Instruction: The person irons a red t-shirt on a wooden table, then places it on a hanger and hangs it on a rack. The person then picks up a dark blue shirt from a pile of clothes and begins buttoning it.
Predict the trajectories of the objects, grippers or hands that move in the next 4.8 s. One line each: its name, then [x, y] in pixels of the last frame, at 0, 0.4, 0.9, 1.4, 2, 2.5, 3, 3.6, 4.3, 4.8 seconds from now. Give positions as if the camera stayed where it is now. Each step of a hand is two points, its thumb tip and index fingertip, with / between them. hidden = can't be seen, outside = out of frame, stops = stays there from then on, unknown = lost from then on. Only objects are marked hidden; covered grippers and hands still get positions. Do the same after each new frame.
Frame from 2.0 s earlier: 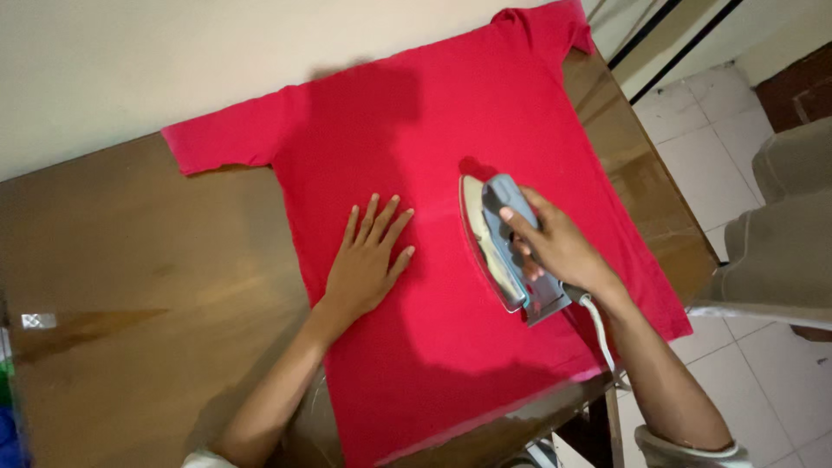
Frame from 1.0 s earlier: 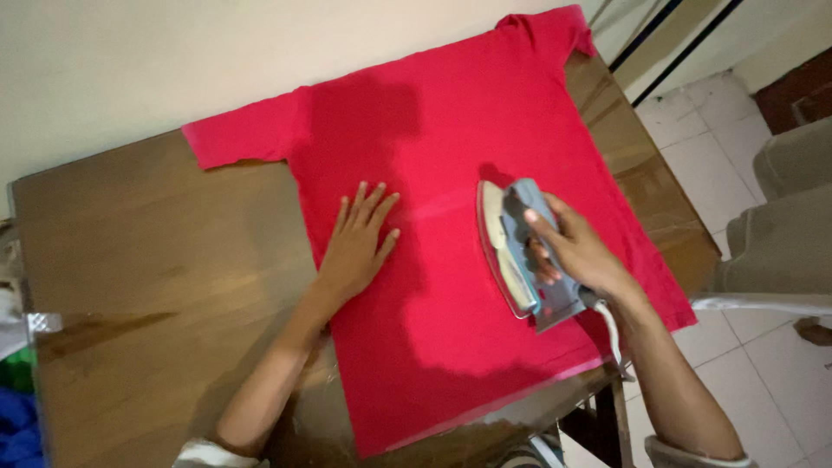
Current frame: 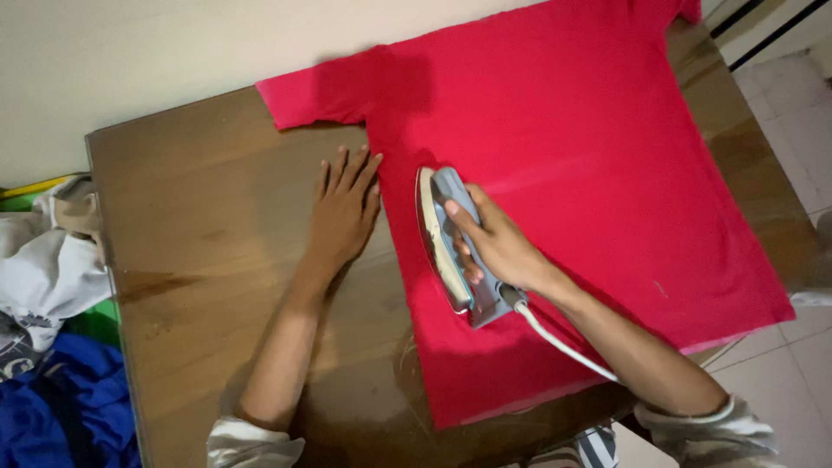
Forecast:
grey-blue clothes iron: [459, 244] [428, 241] [424, 244] [468, 238] [564, 216] [585, 234] [645, 211] [636, 206] [570, 206] [434, 259]
left hand: [378, 188]/[377, 154] [355, 183]/[363, 151] [350, 182]/[368, 160] [406, 203]/[418, 176] [439, 210]/[425, 171] [493, 216]/[488, 179] [512, 227]/[509, 184] [499, 226]/[496, 187] [408, 213]/[402, 177] [344, 205]/[346, 171]
right hand: [450, 203]/[445, 210] [416, 202]/[413, 205] [410, 205]/[412, 212] [459, 200]/[457, 195] [566, 171]/[565, 180] [587, 193]/[575, 191] [655, 167]/[649, 175] [642, 162]/[633, 165] [576, 162]/[567, 169] [435, 231]/[429, 232]

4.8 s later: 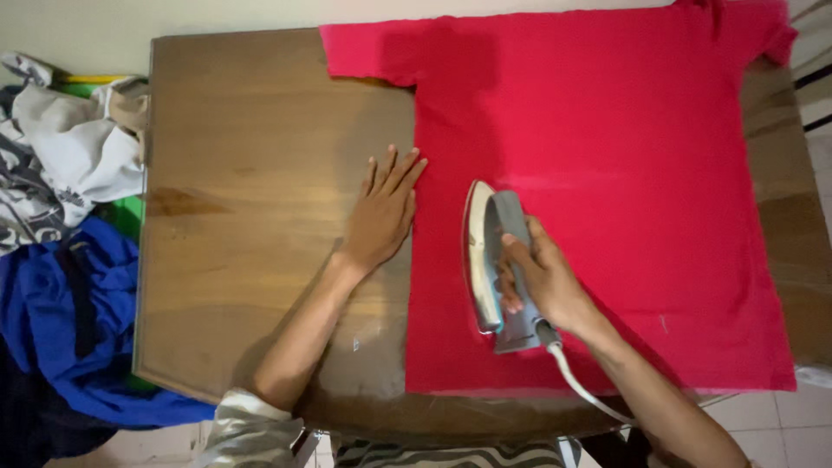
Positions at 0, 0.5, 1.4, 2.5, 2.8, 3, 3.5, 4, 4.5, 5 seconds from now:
grey-blue clothes iron: [502, 266] [437, 252] [418, 285] [529, 298] [574, 290] [557, 289] [600, 284] [551, 294] [551, 296] [563, 287]
left hand: [414, 193]/[422, 159] [382, 180]/[395, 146] [378, 174]/[392, 149] [460, 247]/[460, 200] [453, 247]/[453, 201] [493, 284]/[494, 235] [480, 300]/[480, 250] [474, 271]/[472, 227] [473, 271]/[472, 227] [467, 267]/[459, 221]
right hand: [510, 238]/[500, 237] [442, 220]/[437, 227] [421, 256]/[418, 260] [539, 277]/[538, 277] [591, 265]/[587, 264] [570, 268]/[569, 272] [623, 254]/[617, 262] [561, 269]/[558, 272] [562, 273]/[558, 276] [573, 259]/[571, 264]

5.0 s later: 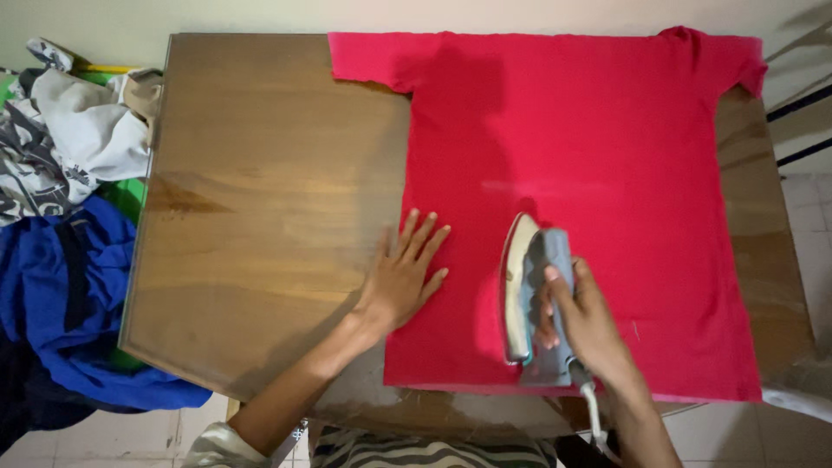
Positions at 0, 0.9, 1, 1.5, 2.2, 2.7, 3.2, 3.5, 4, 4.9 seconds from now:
grey-blue clothes iron: [538, 299] [509, 269] [521, 253] [494, 210] [458, 177] [449, 173] [446, 269] [441, 322] [513, 304] [475, 334]
left hand: [447, 272]/[443, 225] [437, 228]/[440, 191] [438, 201]/[442, 167] [427, 155]/[433, 121] [410, 131]/[421, 95] [407, 130]/[422, 98] [409, 130]/[420, 108] [421, 152]/[429, 127] [409, 225]/[421, 190] [403, 215]/[429, 184]
right hand: [549, 271]/[548, 276] [520, 243]/[519, 252] [538, 223]/[539, 233] [505, 170]/[505, 180] [460, 135]/[458, 136] [448, 126]/[442, 132] [446, 234]/[449, 249] [438, 295]/[440, 303] [523, 277]/[520, 281] [475, 316]/[471, 307]

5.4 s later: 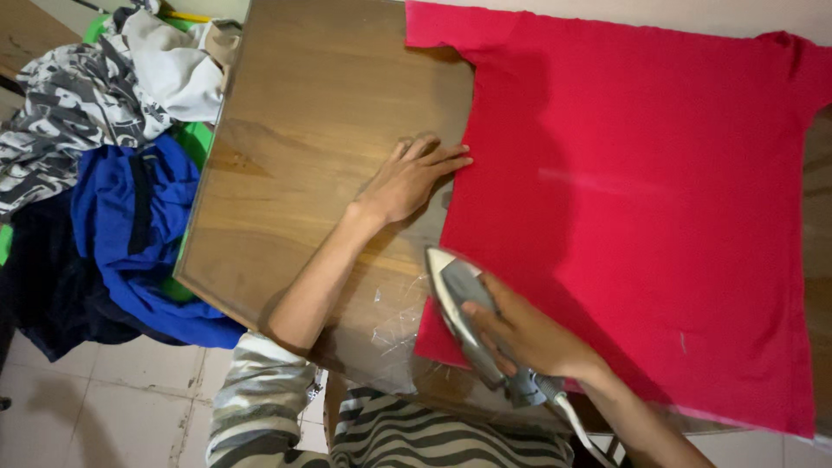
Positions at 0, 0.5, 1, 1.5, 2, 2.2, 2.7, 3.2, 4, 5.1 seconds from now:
grey-blue clothes iron: [478, 321] [520, 317] [616, 275] [661, 263] [730, 226] [815, 211] [760, 233] [777, 225] outside [753, 131]
red t-shirt: [630, 198] [630, 198] [630, 198] [630, 198] [630, 198] [593, 182] [573, 207] [575, 220] [562, 220] [552, 200]
left hand: [430, 180]/[467, 157] [429, 182]/[448, 148] [492, 214]/[494, 170] [529, 226]/[541, 188] [514, 236]/[525, 198] [502, 244]/[513, 203] [496, 298]/[506, 256] [506, 298]/[519, 262] [679, 259]/[720, 226] [652, 298]/[693, 263]
right hand: [468, 307]/[466, 275] [521, 304]/[506, 298] [627, 255]/[631, 261] [681, 236]/[677, 251] [731, 235]/[728, 231] outside [791, 215]/[769, 221] [759, 229]/[751, 227] outside [684, 322]/[737, 293]

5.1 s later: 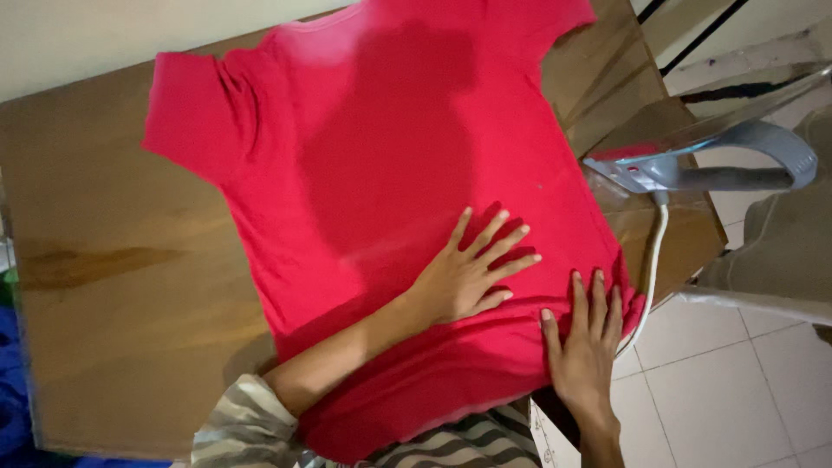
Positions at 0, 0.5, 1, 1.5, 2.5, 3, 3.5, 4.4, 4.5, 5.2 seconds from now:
red t-shirt: [410, 214] [404, 203] [383, 203] [332, 204] [340, 180] [326, 184] [326, 190] [318, 185] [311, 179] [309, 187]
left hand: [511, 297]/[536, 256] [506, 303]/[532, 266] [418, 261]/[418, 216] [355, 249]/[363, 211] [270, 91]/[249, 39] [294, 120]/[285, 71] [296, 86]/[283, 39] [268, 107]/[251, 60] [257, 107]/[247, 63] [301, 234]/[298, 188]
right hand: [543, 312]/[579, 273] [535, 336]/[571, 292] [457, 302]/[479, 255] [433, 255]/[462, 211] [393, 69]/[407, 28] [338, 14]/[342, 6] [319, 57]/[322, 29] [310, 90]/[322, 35] [306, 130]/[318, 74] [374, 213]/[394, 163]

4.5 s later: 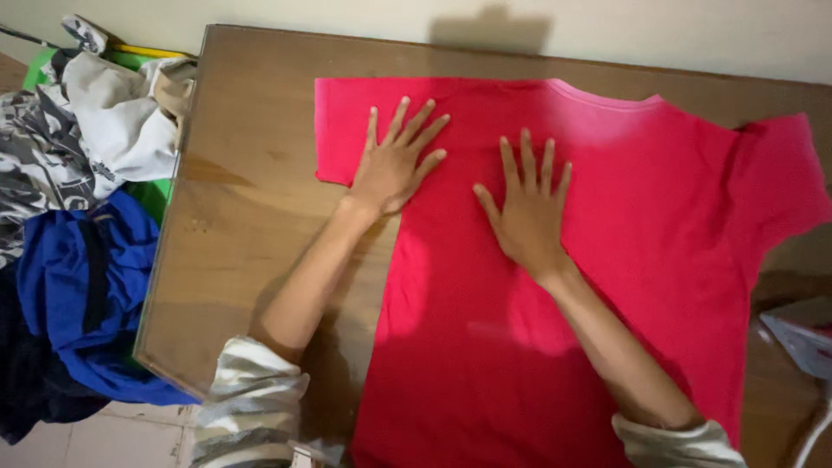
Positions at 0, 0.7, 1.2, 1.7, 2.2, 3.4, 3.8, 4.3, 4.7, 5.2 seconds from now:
grey-blue clothes iron: [802, 338] [802, 338] [802, 338] [802, 338] [802, 338] [463, 307] [437, 330] [441, 343] [445, 354] [438, 364]
red t-shirt: [566, 273] [551, 276] [541, 279] [527, 282] [523, 298] [514, 313] stops
left hand: [443, 157]/[445, 116] [461, 288]/[471, 244] [453, 312]/[459, 264] [435, 303]/[441, 272] [414, 203]/[427, 171] [389, 194]/[381, 155] [380, 189]/[378, 151] [376, 186]/[377, 150] [406, 236]/[406, 217] [398, 224]/[404, 211]
right hand: [481, 186]/[509, 139] [531, 282]/[561, 238] [571, 336]/[608, 294] [740, 339]/[765, 329] outside [481, 275]/[478, 250] [454, 288]/[448, 260] [437, 309]/[430, 279] [442, 330]/[431, 294] [434, 343]/[424, 305]

